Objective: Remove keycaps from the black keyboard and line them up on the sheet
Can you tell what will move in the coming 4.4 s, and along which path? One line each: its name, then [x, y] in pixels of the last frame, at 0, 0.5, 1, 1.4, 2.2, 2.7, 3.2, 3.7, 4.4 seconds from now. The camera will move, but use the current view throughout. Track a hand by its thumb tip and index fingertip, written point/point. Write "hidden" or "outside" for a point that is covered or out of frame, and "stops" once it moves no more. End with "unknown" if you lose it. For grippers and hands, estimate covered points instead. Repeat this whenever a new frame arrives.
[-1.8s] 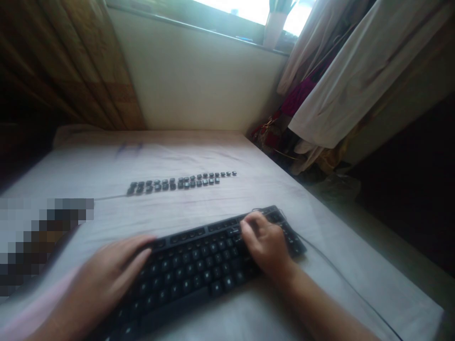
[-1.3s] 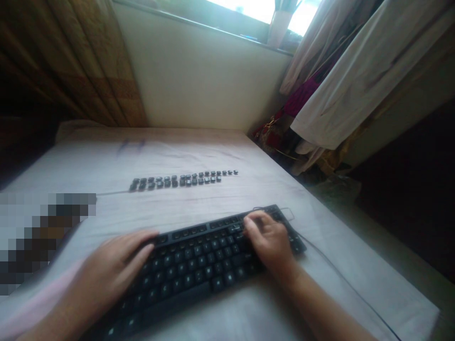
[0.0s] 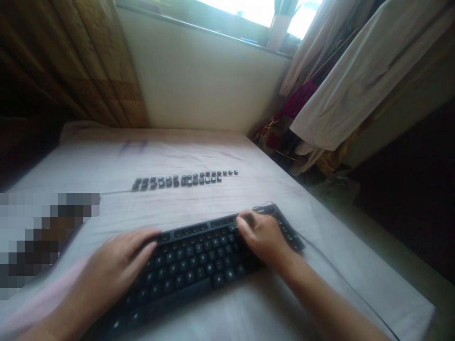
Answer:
wire keycap puller: [250, 219] [249, 218] [254, 217] [255, 218] [265, 215] [245, 247] [223, 269] [221, 272] [206, 260]
wide black keycap: hidden hidden hidden hidden hidden [216, 249] [195, 264] [192, 261] [191, 255]
left hand: [156, 248]/[159, 235] [156, 248]/[159, 234] [156, 248]/[159, 234] [156, 247]/[159, 234] [155, 248]/[160, 234] [174, 265]/[179, 248] [188, 271]/[189, 266] [185, 268]/[187, 264] [178, 271]/[186, 260]
right hand: [242, 219]/[239, 226] [240, 218]/[240, 229] [244, 216]/[241, 229] [244, 216]/[241, 228] [250, 212]/[245, 224] [229, 244]/[223, 254] [210, 269]/[199, 267] [211, 261]/[200, 255] [211, 258]/[200, 248]

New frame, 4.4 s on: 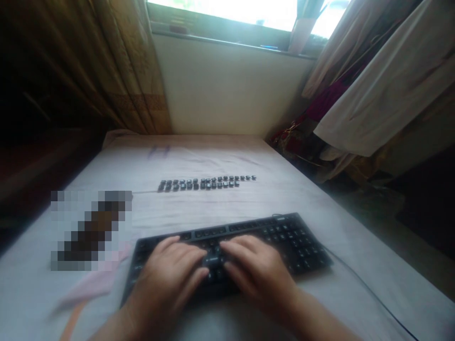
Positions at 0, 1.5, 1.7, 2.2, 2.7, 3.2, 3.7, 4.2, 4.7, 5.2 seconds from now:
black keyboard: [227, 258] [227, 253] [226, 254] [228, 259] [220, 264] [206, 268] [202, 267] [203, 266] [204, 269] [201, 273]
wire keycap puller: [229, 260] [235, 263] [235, 263] [235, 263] [235, 263] [235, 263] [196, 279] [199, 281] [278, 202] [269, 219]
wide black keycap: [212, 254] [245, 183] stops
left hand: [200, 268]/[207, 258] [187, 255]/[190, 234] [186, 256]/[190, 234] [182, 249]/[185, 232] [178, 243]/[178, 231] [184, 243]/[184, 231] [182, 245]/[183, 232] [183, 246]/[184, 231] stops
right hand: [231, 259]/[221, 249] [248, 186]/[244, 182] [251, 185]/[246, 181] [293, 198]/[287, 199] [283, 205]/[279, 205] [270, 213]/[264, 213] [201, 283]/[198, 281] [206, 272]/[206, 274] [258, 209]/[255, 211] [252, 228]/[253, 229]

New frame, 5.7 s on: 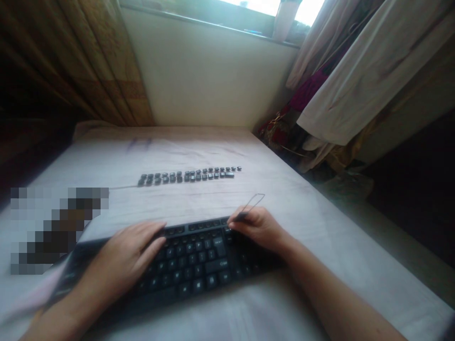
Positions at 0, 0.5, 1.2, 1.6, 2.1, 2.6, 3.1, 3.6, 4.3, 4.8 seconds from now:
wire keycap puller: [241, 217] [235, 221] [232, 223] [234, 221] [234, 219] [239, 220] [229, 221] [237, 216] [240, 216] [252, 208]
right hand: [230, 226]/[229, 227] [226, 227]/[227, 231] [225, 229]/[226, 232] [225, 228]/[228, 233] [225, 226]/[230, 232] [229, 226]/[230, 230] [223, 229]/[229, 232] [226, 226]/[228, 228] [230, 223]/[231, 227] [236, 215]/[235, 220]

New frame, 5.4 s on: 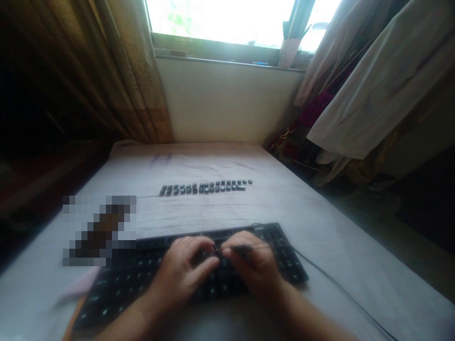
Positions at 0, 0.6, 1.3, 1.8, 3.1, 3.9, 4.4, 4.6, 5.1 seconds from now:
black keyboard: [199, 270] [199, 270] [199, 270] [199, 270] [199, 270] [201, 265] [201, 261] [202, 261] [199, 265]
wire keycap puller: [242, 250] [237, 255] [230, 248] [236, 244] stops
small black keycap: [217, 249] [213, 251] [213, 249] [214, 255] [231, 238] [253, 186] stops
right hand: [229, 250]/[224, 255] [232, 245]/[222, 240] [233, 247]/[223, 245] [223, 262]/[212, 250] [234, 237]/[229, 241] [256, 188]/[252, 187] [251, 188]/[248, 186] [251, 189]/[248, 185] [253, 192]/[249, 189]

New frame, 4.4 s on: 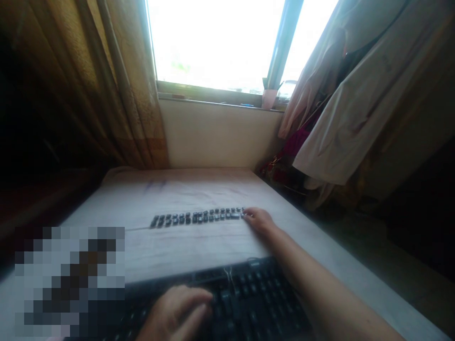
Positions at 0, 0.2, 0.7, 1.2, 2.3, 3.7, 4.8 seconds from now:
black keyboard: [193, 313] [194, 312] [191, 318] [188, 323] [189, 324] [187, 326] [185, 324]
wire keycap puller: [232, 290] [232, 290] [232, 290] [233, 287] [250, 242] [251, 265] [259, 253]
left hand: [203, 309]/[211, 302] [203, 310]/[211, 303] [203, 308]/[212, 302] [204, 308]/[213, 302] [204, 308]/[213, 302] outside/[225, 300] outside/[225, 300]
right hand: [245, 217]/[242, 214] [246, 218]/[242, 213] [248, 222]/[244, 218] [240, 273]/[227, 282] [245, 255]/[244, 253] [246, 273]/[242, 276] [249, 260]/[247, 265]

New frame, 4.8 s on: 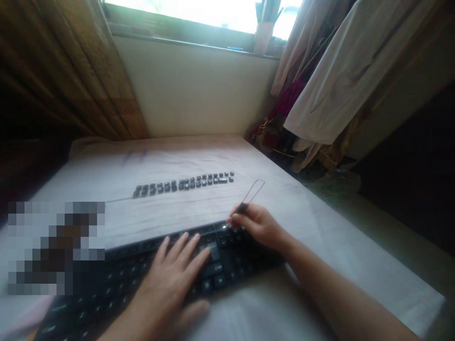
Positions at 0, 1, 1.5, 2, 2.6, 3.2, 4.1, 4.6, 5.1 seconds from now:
black keyboard: [173, 274] [176, 272] [176, 272] [176, 272] [176, 270] [181, 257] [178, 268] stops
wire keycap puller: [242, 208] [221, 254] [214, 253] [206, 244] stops
small black keycap: [225, 226] [193, 246] [195, 252] [195, 255] [242, 179] [236, 178] stops
left hand: [199, 297]/[211, 251] [192, 262]/[194, 243] [193, 262]/[195, 249] [194, 262]/[201, 250] [185, 261]/[195, 239] [186, 264]/[195, 244] unknown
right hand: [232, 216]/[231, 221] [211, 254]/[201, 250] [212, 247]/[206, 243] [203, 261]/[197, 249] [245, 182]/[242, 181] [239, 179]/[236, 178] [250, 189]/[245, 187] [263, 208]/[256, 205] [216, 252]/[197, 246]

